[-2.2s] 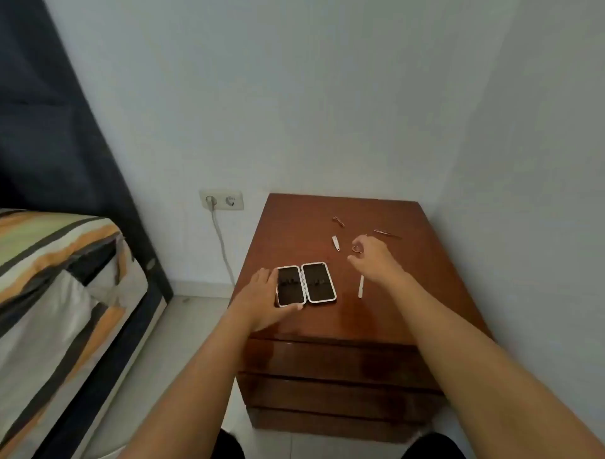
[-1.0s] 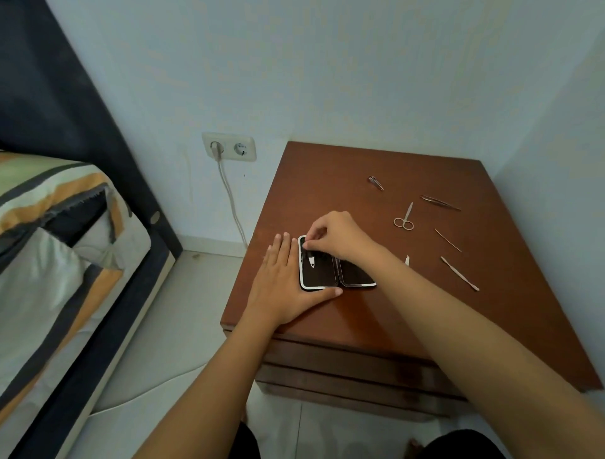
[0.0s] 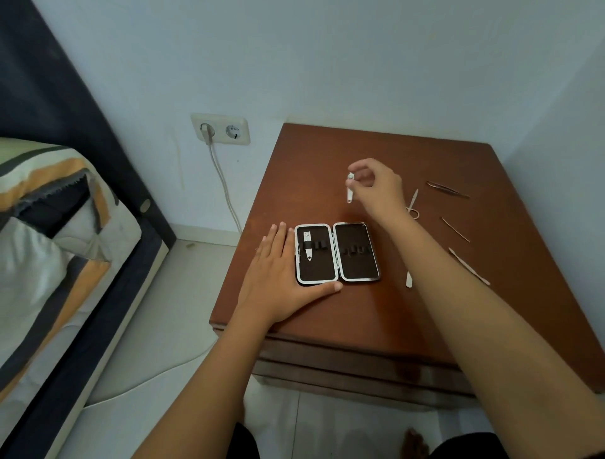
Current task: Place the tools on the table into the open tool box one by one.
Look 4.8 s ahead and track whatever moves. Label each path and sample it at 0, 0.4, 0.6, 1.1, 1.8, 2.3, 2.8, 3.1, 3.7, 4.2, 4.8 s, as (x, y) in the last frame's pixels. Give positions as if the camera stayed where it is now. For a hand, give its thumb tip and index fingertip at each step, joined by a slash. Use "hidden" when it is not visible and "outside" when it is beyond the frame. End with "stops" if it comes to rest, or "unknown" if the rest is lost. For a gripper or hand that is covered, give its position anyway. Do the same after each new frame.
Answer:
slanted silver nail clipper: (350, 187) (326, 228) (323, 244) stops
small silver scissors: (412, 206) (412, 206) (412, 206) (410, 208) (381, 214) (332, 272) (324, 272) (322, 271) (322, 262) stops
metal tweezers: (446, 189) (446, 189) (446, 189) (446, 189) (446, 189) (446, 189) (446, 189) (446, 189) (440, 188) (412, 194) (355, 219)
left hand: (341, 283)/(294, 221) (340, 285)/(295, 221) (340, 285)/(298, 220) (339, 284)/(299, 221) (331, 280)/(301, 223) (321, 284)/(299, 238) (313, 284)/(300, 243) (313, 283)/(299, 242) (320, 289)/(301, 238) stops
right hand: (349, 183)/(347, 173) (325, 219)/(326, 215) (319, 230)/(321, 227) (417, 210)/(417, 217) (394, 216)/(393, 225) (344, 283)/(352, 299) (334, 272)/(339, 277) (334, 293)/(327, 278) (435, 194)/(444, 177) (422, 197)/(417, 196) (354, 215)/(348, 195)

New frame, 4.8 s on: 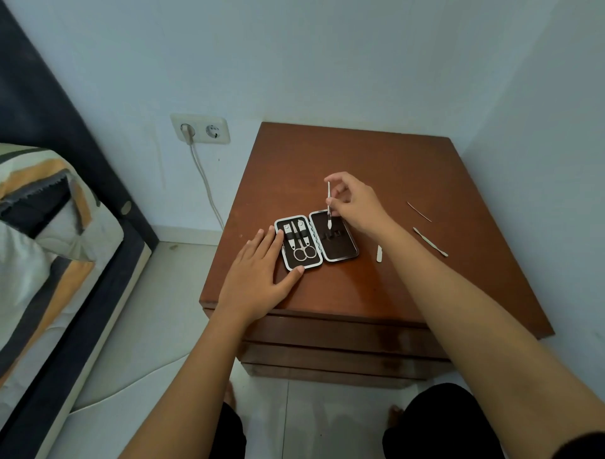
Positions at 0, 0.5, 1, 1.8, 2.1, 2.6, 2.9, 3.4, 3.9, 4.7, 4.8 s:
metal tweezers: (329, 204) (325, 220) (328, 227) (333, 239) stops
flat pointed nail file: (379, 253) (379, 253) (379, 253) (391, 261) (394, 256) (372, 254) (370, 255) (347, 252) (329, 252) (325, 245) (326, 245)
left hand: (301, 265)/(281, 224) (314, 265)/(278, 223) stops
right hand: (328, 201)/(322, 183) (327, 225)/(319, 211) (332, 240)/(325, 222) (396, 272)/(387, 254) (375, 254)/(391, 255) (375, 258)/(381, 262) (377, 257)/(381, 264) (355, 261)/(350, 257) (327, 260)/(330, 245) (333, 273)/(332, 252) (334, 273)/(333, 252)

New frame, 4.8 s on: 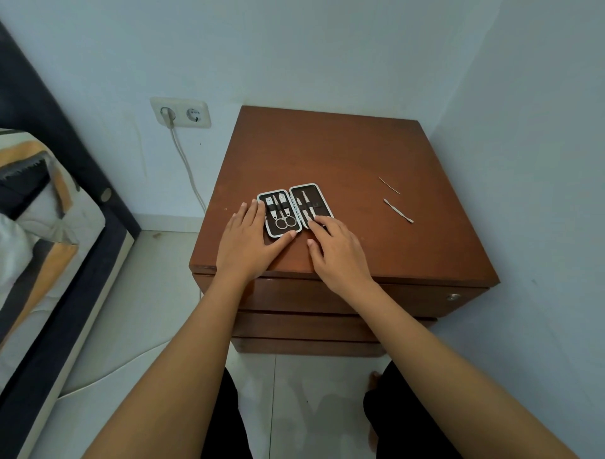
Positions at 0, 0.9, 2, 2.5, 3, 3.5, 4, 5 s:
metal cuticle pusher: (398, 211) (392, 213) (342, 211) (327, 215) (322, 205) stops
thin metal ear pick: (389, 185) (389, 185) (389, 185) (389, 185) (389, 185) (388, 185) (363, 190) (320, 216)
right hand: (313, 237)/(312, 220) (408, 215)/(407, 220) (353, 219)/(348, 219) (336, 217)/(332, 220) (323, 222)/(325, 208) (395, 191)/(399, 188) (374, 195)/(370, 201) (325, 220)/(324, 218)

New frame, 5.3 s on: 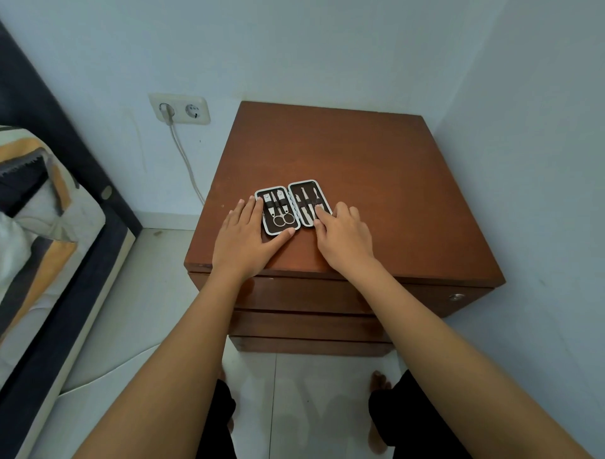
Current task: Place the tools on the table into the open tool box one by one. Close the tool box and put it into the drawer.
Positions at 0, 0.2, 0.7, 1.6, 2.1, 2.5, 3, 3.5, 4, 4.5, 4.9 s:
checkered manicure case: (294, 207) (293, 207) (294, 207) (294, 206) (327, 214) (325, 217) (327, 219) (327, 219) (327, 219) (327, 219) (321, 218)
brown wooden drawer: (337, 294) (337, 294) (337, 294) (337, 294) (337, 294) (337, 294) (337, 294) (339, 307) (350, 424) stops
left hand: (290, 228)/(258, 193) (291, 228)/(258, 193) (291, 227)/(258, 193) (295, 231)/(265, 184) (315, 228)/(300, 213) (309, 217)/(292, 198) (187, 244)/(168, 234) (189, 276)/(191, 273) (148, 419)/(147, 396) (242, 274)/(214, 254) (275, 228)/(252, 199)
right hand: (319, 217)/(319, 204) (324, 222)/(324, 204) (328, 223)/(327, 211) (337, 208)/(341, 213) (358, 197)/(350, 194) (340, 223)/(339, 218) (474, 264)/(482, 250) (500, 302)/(494, 294) (561, 434)/(547, 416) (445, 293)/(453, 267) (309, 231)/(314, 193)

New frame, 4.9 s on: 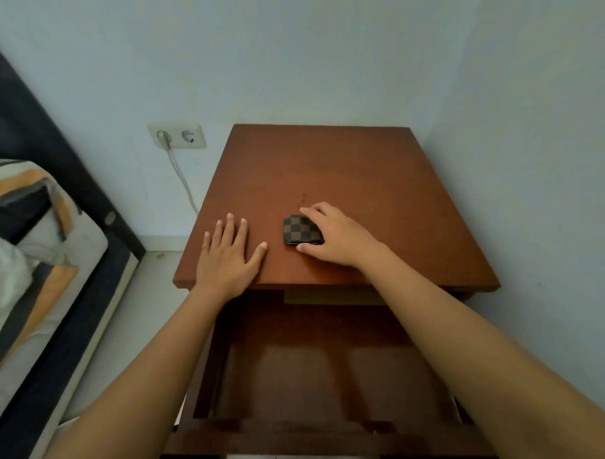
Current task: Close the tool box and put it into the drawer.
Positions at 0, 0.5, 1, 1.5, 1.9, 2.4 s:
checkered manicure case: (308, 230) (313, 322) (324, 372) outside outside hidden
brown wooden drawer: (345, 439) (345, 439) (345, 439) (341, 443) (337, 396) (332, 319)
left hand: (263, 242)/(241, 215) (263, 244)/(243, 218) (266, 262)/(252, 237) (316, 450)/(316, 405) (302, 402)/(308, 366) (300, 313)/(286, 279)
right hand: (297, 243)/(302, 206) (296, 338)/(312, 289) (321, 379)/(319, 335) outside/(353, 424) (373, 403)/(357, 375) (361, 314)/(366, 281)

